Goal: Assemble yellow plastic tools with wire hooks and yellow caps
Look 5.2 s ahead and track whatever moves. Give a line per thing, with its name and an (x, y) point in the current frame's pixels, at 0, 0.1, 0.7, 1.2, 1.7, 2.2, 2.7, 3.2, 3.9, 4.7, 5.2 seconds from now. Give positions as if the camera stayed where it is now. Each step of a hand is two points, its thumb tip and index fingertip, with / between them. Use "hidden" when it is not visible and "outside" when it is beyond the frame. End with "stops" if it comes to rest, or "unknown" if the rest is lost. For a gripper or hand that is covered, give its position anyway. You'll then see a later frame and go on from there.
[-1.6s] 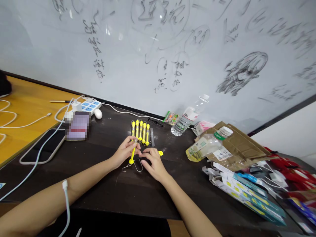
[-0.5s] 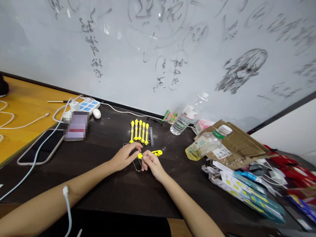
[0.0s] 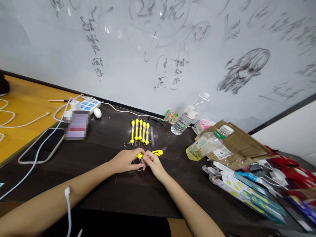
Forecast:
round yellow cap: (140, 155) (139, 157) (140, 157) (140, 161) (140, 160) (141, 161) stops
left hand: (143, 166)/(144, 156) (143, 167)/(144, 156) (145, 170)/(139, 159) stops

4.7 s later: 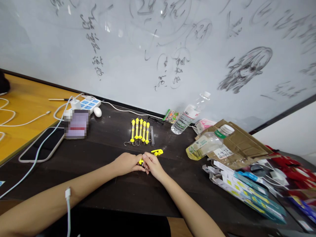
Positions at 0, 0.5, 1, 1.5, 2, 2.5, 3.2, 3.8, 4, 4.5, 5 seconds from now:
round yellow cap: (141, 161) (141, 162) (142, 163) (142, 160) (142, 159) (144, 161) (143, 158) (139, 151) (140, 151) (138, 151) (141, 156)
bent wire hook: (144, 165) hidden hidden hidden hidden hidden (149, 159) (143, 163) (135, 163) stops
left hand: (144, 170)/(140, 161) (144, 170)/(139, 161) (145, 171)/(140, 165) (146, 165)/(142, 160) (143, 164)/(141, 162) (146, 168)/(143, 160) (147, 163)/(141, 161) (136, 153)/(139, 152) (136, 154)/(137, 154) (135, 152)/(134, 156) (137, 158)/(136, 160)
right hand: (142, 155)/(146, 163) (143, 155)/(146, 163) (142, 156)/(146, 163) (143, 153)/(147, 161) (144, 154)/(146, 161) (143, 153)/(145, 159) (149, 147)/(150, 155) (144, 153)/(141, 155) (144, 157)/(140, 152) (139, 167)/(139, 166) (140, 160)/(140, 155)

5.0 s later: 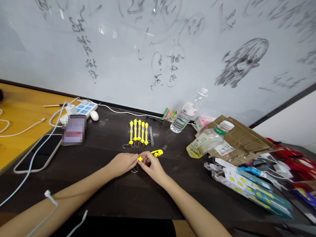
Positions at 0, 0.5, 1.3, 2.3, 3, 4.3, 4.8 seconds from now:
yellow plastic rod: (135, 153) (135, 153) (132, 146) (159, 138) (154, 141) stops
round yellow cap: (140, 159) (153, 158) (155, 162) (155, 164) (155, 164) (155, 164) hidden
yellow and clear syringe-shaped tool: (131, 132) (131, 132) (131, 132) (131, 132) (127, 132) (123, 129) (141, 158)
left hand: (137, 160)/(135, 162) (135, 154)/(135, 154) (134, 149)/(134, 151) (135, 152)/(138, 146) (127, 145)/(123, 148) (118, 136)/(119, 134) (132, 157)/(137, 154)
right hand: (140, 163)/(139, 158) (151, 159)/(155, 158) (151, 162)/(153, 158) (159, 137)/(161, 140) (163, 140)/(162, 141) (157, 146)/(155, 147) (153, 153)/(150, 153)

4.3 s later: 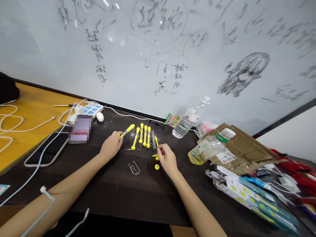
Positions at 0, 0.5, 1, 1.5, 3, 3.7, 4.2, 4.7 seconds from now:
yellow and clear syringe-shaped tool: (127, 131) (143, 160) (142, 165) (139, 161) stops
left hand: (122, 138)/(123, 135) (135, 158)/(140, 155) (140, 167)/(142, 162) (139, 164)/(143, 160) stops
right hand: (159, 149)/(157, 150) (155, 156)/(152, 155) (147, 158)/(145, 157) (149, 154)/(147, 156) (147, 157)/(147, 161) stops

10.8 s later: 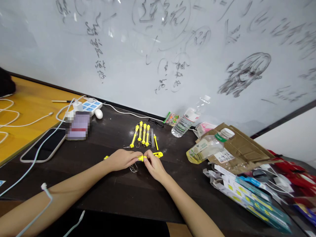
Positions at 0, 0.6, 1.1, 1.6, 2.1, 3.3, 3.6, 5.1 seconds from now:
round yellow cap: hidden hidden hidden hidden (132, 181) (140, 176) (142, 175) (155, 163)
right hand: (144, 158)/(144, 160) (144, 157)/(145, 161) (144, 157)/(146, 162) (144, 157)/(145, 162) (144, 158)/(145, 161) (124, 187)/(121, 186) (137, 177)/(138, 177) (150, 160)/(149, 156)

